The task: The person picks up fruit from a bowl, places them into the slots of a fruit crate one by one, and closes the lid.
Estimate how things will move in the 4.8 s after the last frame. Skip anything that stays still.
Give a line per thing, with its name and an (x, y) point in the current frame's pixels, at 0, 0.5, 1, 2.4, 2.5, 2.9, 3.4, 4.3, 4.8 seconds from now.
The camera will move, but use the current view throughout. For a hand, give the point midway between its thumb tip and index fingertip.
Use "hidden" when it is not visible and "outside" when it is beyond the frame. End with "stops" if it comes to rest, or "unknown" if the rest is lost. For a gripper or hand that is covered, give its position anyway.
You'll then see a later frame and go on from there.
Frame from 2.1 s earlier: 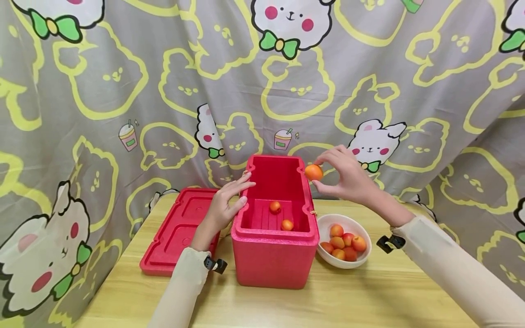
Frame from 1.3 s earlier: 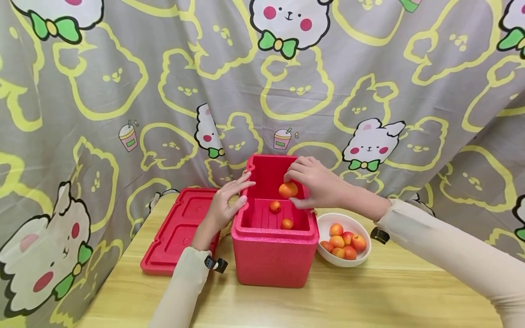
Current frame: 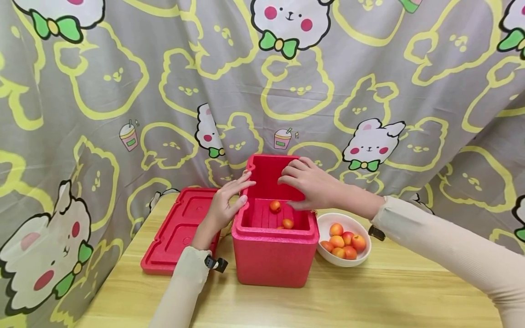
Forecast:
red-orange apricot: (336, 230) (336, 230) (336, 230) (333, 230) (333, 231) (331, 231) (332, 232) (330, 215) (332, 194)
right hand: (285, 196) (296, 190) (318, 190) (326, 241) (324, 240) (321, 239) (322, 238) (330, 219) (334, 198)

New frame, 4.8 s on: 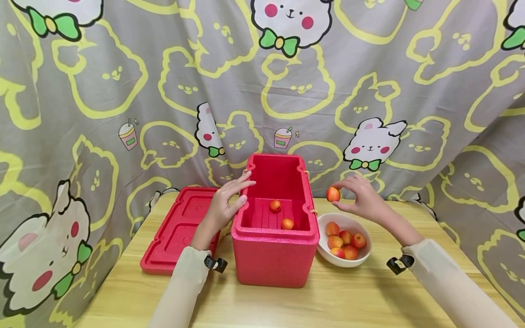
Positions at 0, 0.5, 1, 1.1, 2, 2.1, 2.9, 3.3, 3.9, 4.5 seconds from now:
red-orange apricot: (333, 194) (331, 173) (314, 164) (310, 165) (285, 190) (282, 193) (283, 226) hidden hidden hidden
right hand: (334, 198) (334, 177) (316, 168) (312, 168) (285, 195) (283, 199) (280, 201) (284, 199) (305, 186) (325, 199)

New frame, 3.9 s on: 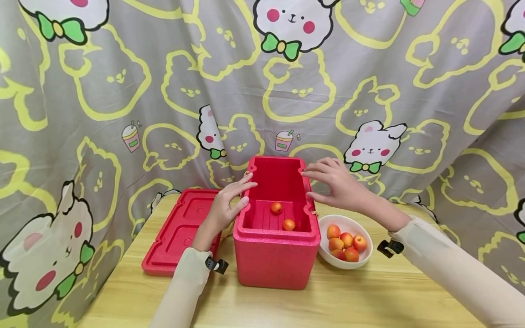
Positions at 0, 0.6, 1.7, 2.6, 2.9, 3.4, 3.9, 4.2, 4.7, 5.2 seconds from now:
yellow-orange apricot: (336, 244) (336, 244) (336, 244) (325, 238) (325, 237) (325, 236) (326, 225) (329, 215) (329, 193) (327, 179)
right hand: (306, 187) (326, 201) (338, 242) (325, 242) (323, 241) (322, 240) (327, 231) (330, 219) (331, 197) (329, 182)

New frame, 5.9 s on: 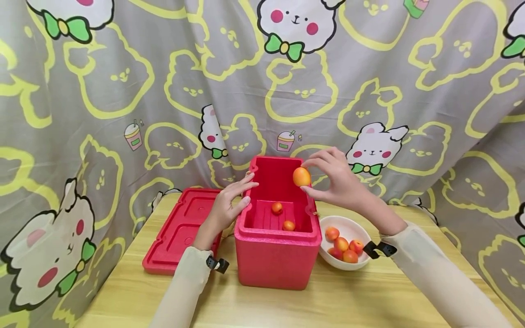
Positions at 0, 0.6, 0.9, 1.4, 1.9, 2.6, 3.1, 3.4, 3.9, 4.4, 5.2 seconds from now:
yellow-orange apricot: (302, 178) (285, 197) (283, 203) hidden hidden hidden hidden hidden hidden hidden hidden
red and yellow apricot: (356, 247) (356, 247) (356, 247) (356, 247) (356, 247) (356, 247) (356, 247) (356, 247) (356, 247) (342, 235) (340, 231)
right hand: (304, 180) (286, 201) (284, 208) (283, 205) (292, 197) (331, 189) (339, 209) (341, 220) (343, 238) stops

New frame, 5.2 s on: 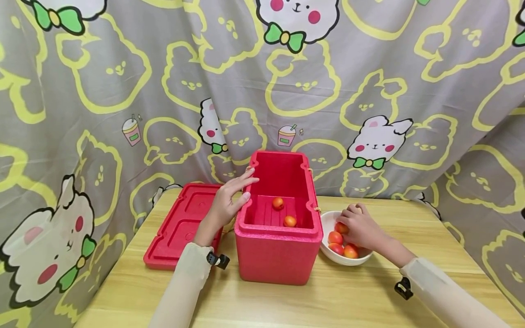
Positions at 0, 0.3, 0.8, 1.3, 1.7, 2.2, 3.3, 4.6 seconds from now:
red and yellow apricot: (341, 228) (338, 225) (331, 222) (332, 213) (335, 199) (332, 184) (305, 184) (263, 196)
right hand: (342, 230) (339, 228) (331, 226) (334, 216) (336, 203) (335, 187) (306, 189) (284, 196)

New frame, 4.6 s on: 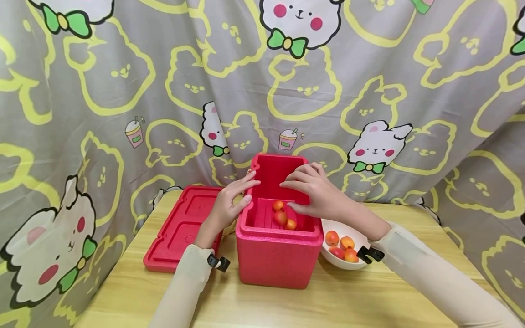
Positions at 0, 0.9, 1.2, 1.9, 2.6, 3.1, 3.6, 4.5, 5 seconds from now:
red-orange apricot: (332, 239) (332, 239) (332, 239) (332, 239) (332, 239) (333, 236) (332, 234) (333, 228) (333, 212)
right hand: (286, 199) (304, 193) (318, 192) (330, 213) (335, 232) (333, 236) (331, 236) (332, 232) (333, 216)

